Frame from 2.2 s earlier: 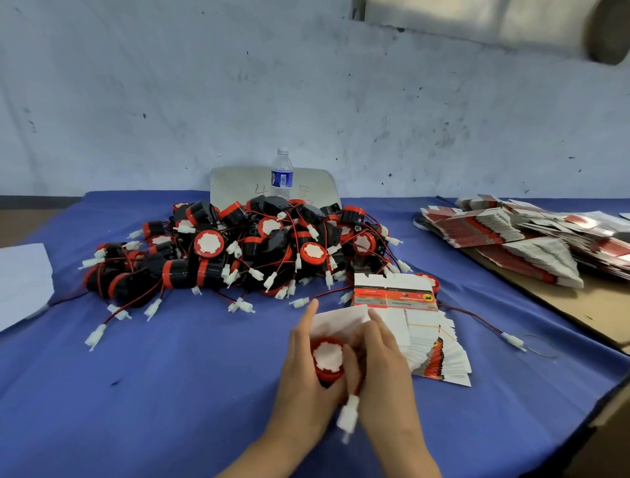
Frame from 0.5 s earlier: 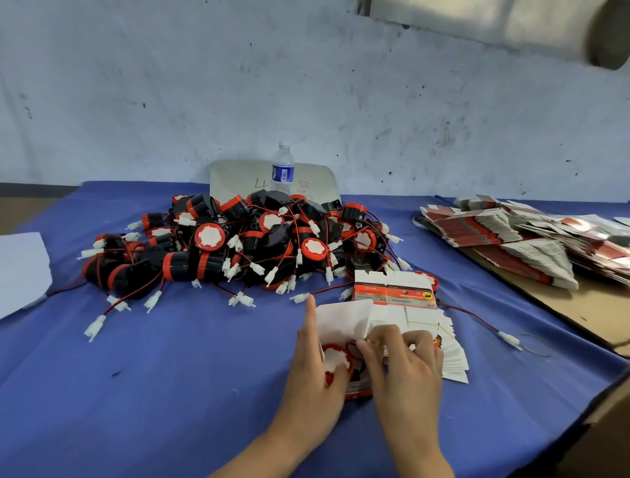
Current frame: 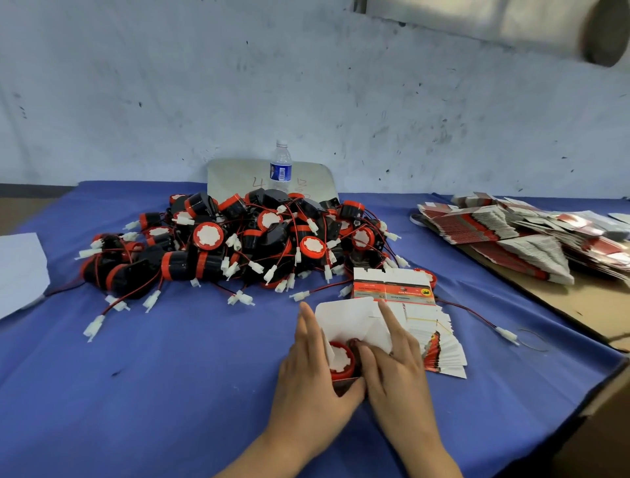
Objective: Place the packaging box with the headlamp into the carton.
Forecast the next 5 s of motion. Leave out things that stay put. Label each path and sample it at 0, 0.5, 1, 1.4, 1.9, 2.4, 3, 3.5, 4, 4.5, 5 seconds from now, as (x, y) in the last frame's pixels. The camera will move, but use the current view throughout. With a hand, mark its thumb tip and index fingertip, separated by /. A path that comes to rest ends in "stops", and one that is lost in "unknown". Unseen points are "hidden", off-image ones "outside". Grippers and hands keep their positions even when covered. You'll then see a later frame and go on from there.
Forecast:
red and white packaging box: (350, 345) (345, 341) (341, 332) (338, 327) (356, 347) (353, 351) (347, 347) (343, 342) (337, 349) (349, 356) (349, 366)
left hand: (373, 375)/(302, 307) (336, 361)/(335, 319) (349, 389)/(365, 336) (352, 375)/(367, 315) (357, 357)/(359, 356) (378, 368)/(367, 357) (361, 350)/(359, 337) (358, 343)/(347, 323) (364, 369)/(313, 310) (337, 361)/(342, 322) (322, 345)/(341, 336)
right hand: (362, 348)/(350, 346) (358, 348)/(383, 302) (373, 329)/(364, 323) (356, 345)/(342, 312) (365, 323)/(376, 350) (359, 332)/(349, 319) (350, 334)/(346, 320) (347, 332)/(340, 321) (339, 356)/(335, 332) (340, 354)/(347, 341) (353, 375)/(342, 351)

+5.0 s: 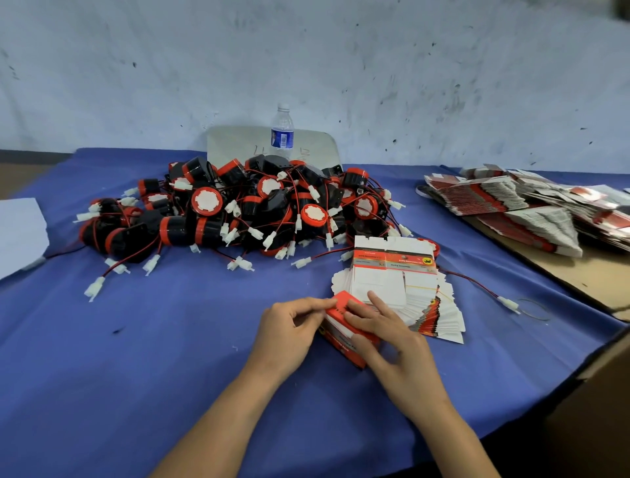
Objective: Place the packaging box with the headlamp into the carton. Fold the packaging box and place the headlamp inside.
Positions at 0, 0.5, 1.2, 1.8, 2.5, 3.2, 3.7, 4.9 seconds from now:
red and white packaging box: (346, 328) (352, 323) (395, 349) hidden hidden hidden hidden hidden
red and white packaging box: (391, 268) (391, 268) (391, 268) (391, 268) (394, 272) (446, 207) (370, 309) (379, 306)
left hand: (320, 309)/(340, 299) (320, 319)/(336, 296) (410, 403)/(396, 345) outside (430, 265)/(366, 233) (493, 194)/(435, 116) (408, 354)/(360, 260) (414, 359)/(382, 265)
right hand: (351, 337)/(340, 313) (346, 346)/(337, 320) (378, 377)/(395, 333) (456, 312)/(430, 308) (452, 307)/(420, 313) (475, 298)/(438, 305) (406, 332)/(357, 284) (432, 272)/(393, 275)

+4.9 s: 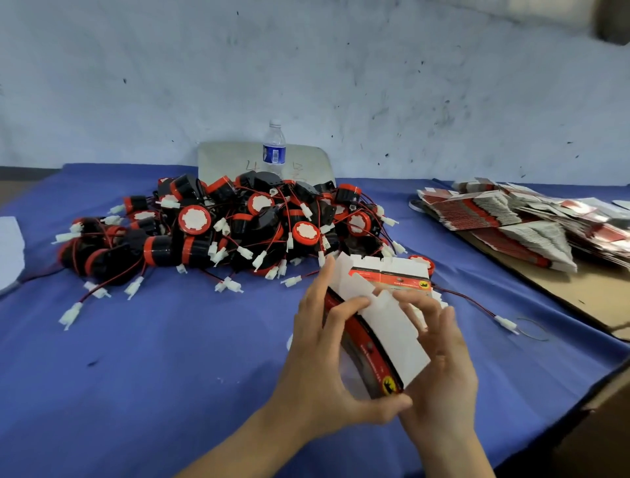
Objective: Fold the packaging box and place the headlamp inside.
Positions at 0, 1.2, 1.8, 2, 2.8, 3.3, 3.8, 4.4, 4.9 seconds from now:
red and white packaging box: (372, 338) (372, 325) (364, 322) (371, 339) (391, 354) (391, 368) (384, 359) (371, 364) (332, 339)
left hand: (411, 395)/(375, 291) (369, 324)/(305, 248) (361, 360)/(358, 312) (365, 369)/(361, 317) (387, 394)/(367, 290) (397, 378)/(398, 318) (392, 379)/(381, 346) (349, 327)/(355, 297) (295, 279)/(288, 301)
right hand: (428, 301)/(387, 303) (386, 318)/(399, 293) (369, 333)/(378, 276) (379, 336)/(377, 303) (400, 353)/(392, 294) (401, 340)/(397, 314) (420, 341)/(410, 297) (387, 314)/(349, 312) (396, 312)/(379, 323)

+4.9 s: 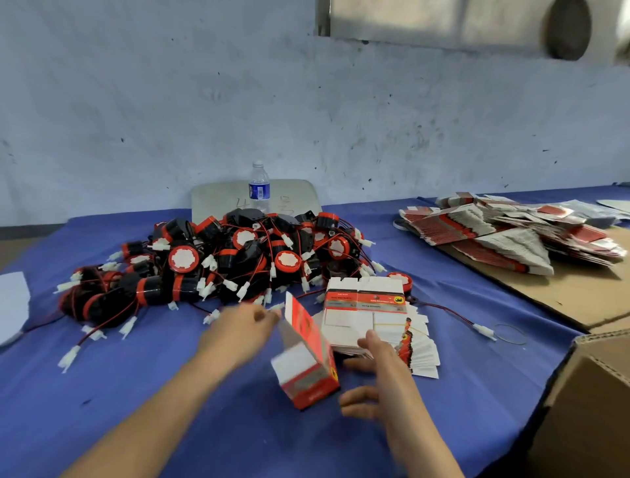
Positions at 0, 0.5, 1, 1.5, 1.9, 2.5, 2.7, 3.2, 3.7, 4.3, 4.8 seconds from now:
red and white packaging box: (307, 360) (293, 395) (263, 402) (263, 402) (263, 402) (263, 402) (263, 402) (266, 365) (292, 366) (303, 364) (290, 362)
red and black wired headlamp: hidden (248, 243) (202, 239) (201, 265) (213, 221) (264, 331) (254, 350) (319, 336) (332, 325) (307, 362) (288, 369)
left hand: (273, 306)/(269, 328) (270, 266)/(264, 259) (206, 227)/(149, 200) (207, 257)/(144, 230) (231, 223)/(209, 190) (263, 315)/(245, 330) (250, 324)/(246, 327) (225, 360)/(246, 373) (305, 402)/(233, 301) (312, 394)/(275, 301) (317, 394)/(259, 300)
right hand: (365, 329)/(351, 341) (274, 403)/(295, 326) (297, 366)/(302, 343) (311, 357)/(303, 345) (318, 346)/(308, 341) (327, 340)/(312, 341) (322, 340)/(301, 349) (363, 325)/(341, 322) (395, 323)/(373, 315) (354, 340)/(332, 341) (343, 341)/(322, 343)

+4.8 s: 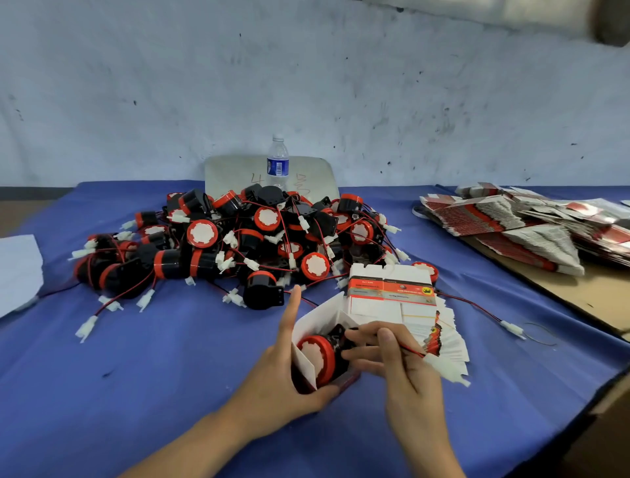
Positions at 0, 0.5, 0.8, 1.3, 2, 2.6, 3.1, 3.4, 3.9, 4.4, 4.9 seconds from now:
red and white packaging box: (325, 350) (327, 351) (327, 348) (328, 341) (326, 342) (329, 339) (325, 332) (327, 333) (332, 330) stops
red and black wired headlamp: (322, 357) (325, 358) (323, 361) (316, 350) (314, 351) (320, 350) (320, 346) (320, 344) (324, 341) (329, 338) (326, 344)
left hand: (353, 385)/(293, 282) (346, 389)/(296, 287) (342, 386)/(299, 289) (327, 362)/(340, 351) (335, 369)/(331, 355) (337, 368)/(316, 300) (330, 362)/(332, 322) (315, 353)/(322, 333) (324, 358)/(335, 346) (328, 369)/(349, 340) (337, 369)/(344, 342)
right hand: (383, 333)/(356, 332) (357, 347)/(348, 339) (331, 347)/(320, 331) (355, 335)/(357, 332) (348, 331)/(350, 327) (355, 364)/(352, 355) (326, 345)/(318, 338) (327, 367)/(326, 366) (334, 362)/(329, 354) (345, 348)/(348, 325) (343, 350)/(335, 351)

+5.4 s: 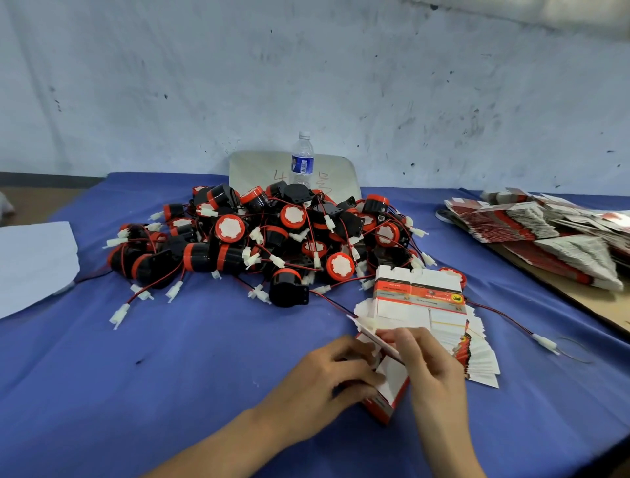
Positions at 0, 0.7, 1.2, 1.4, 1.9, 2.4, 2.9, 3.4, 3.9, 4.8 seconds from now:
red and white packaging box: (382, 373) (368, 376) (368, 378) (366, 379) (366, 378) (367, 375) (371, 372) (371, 370) (367, 369) (379, 364)
left hand: (378, 379)/(382, 372) (354, 356)/(356, 347) (351, 354)/(359, 351) (349, 356)/(360, 352) (344, 356)/(354, 351) (345, 352)/(354, 349) (340, 357)/(358, 350) (347, 361)/(356, 351) (349, 361)/(342, 357) (344, 363)/(344, 371)
right hand: (382, 330)/(376, 337) (364, 383)/(362, 356) (367, 386)/(361, 355) (368, 386)/(363, 354) (370, 390)/(359, 362) (375, 391)/(355, 359) (368, 374)/(362, 364) (370, 371)/(366, 367) (354, 366)/(356, 357) (361, 368)/(352, 348)

